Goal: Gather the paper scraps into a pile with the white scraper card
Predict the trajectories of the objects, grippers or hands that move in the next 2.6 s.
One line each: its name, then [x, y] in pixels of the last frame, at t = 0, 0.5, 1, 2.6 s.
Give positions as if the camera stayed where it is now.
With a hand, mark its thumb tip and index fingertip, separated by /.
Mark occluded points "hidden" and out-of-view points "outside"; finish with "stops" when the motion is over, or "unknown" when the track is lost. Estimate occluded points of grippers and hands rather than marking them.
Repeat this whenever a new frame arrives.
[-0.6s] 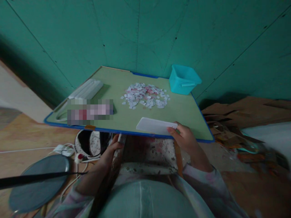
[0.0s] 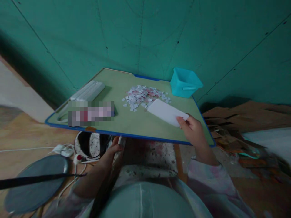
white scraper card: [167, 113] [159, 110] [160, 125] [160, 117]
right hand: [175, 117]/[176, 123] [167, 114]/[166, 117] [169, 127]/[167, 130] [167, 116]/[167, 118]

